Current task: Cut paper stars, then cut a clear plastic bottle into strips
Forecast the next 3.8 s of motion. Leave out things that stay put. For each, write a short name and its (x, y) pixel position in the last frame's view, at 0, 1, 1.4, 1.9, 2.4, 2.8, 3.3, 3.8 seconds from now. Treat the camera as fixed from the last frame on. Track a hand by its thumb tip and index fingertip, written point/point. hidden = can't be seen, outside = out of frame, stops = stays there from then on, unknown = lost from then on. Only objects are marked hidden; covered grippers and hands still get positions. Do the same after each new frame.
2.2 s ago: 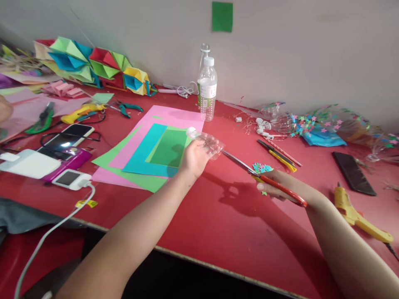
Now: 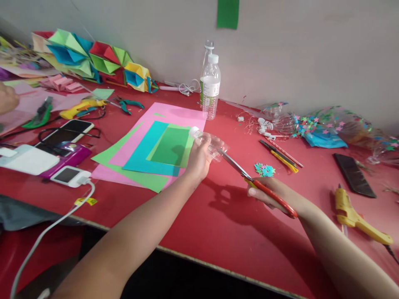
clear plastic bottle top with white cap: (209, 144) (215, 144) (215, 144) (215, 143) (217, 147) stops
left hand: (213, 135)/(208, 138) (218, 136)/(213, 138) (218, 137)/(213, 139) (218, 137)/(212, 138) (221, 142)/(215, 138) (224, 146)/(221, 142) (223, 144)/(220, 143) (227, 147)/(221, 138)
right hand: (245, 193)/(260, 199) (243, 191)/(255, 202) (242, 187)/(250, 201) (239, 186)/(249, 201) (237, 186)/(251, 200) (241, 186)/(249, 201) (237, 186)/(253, 199) (242, 186)/(253, 201)

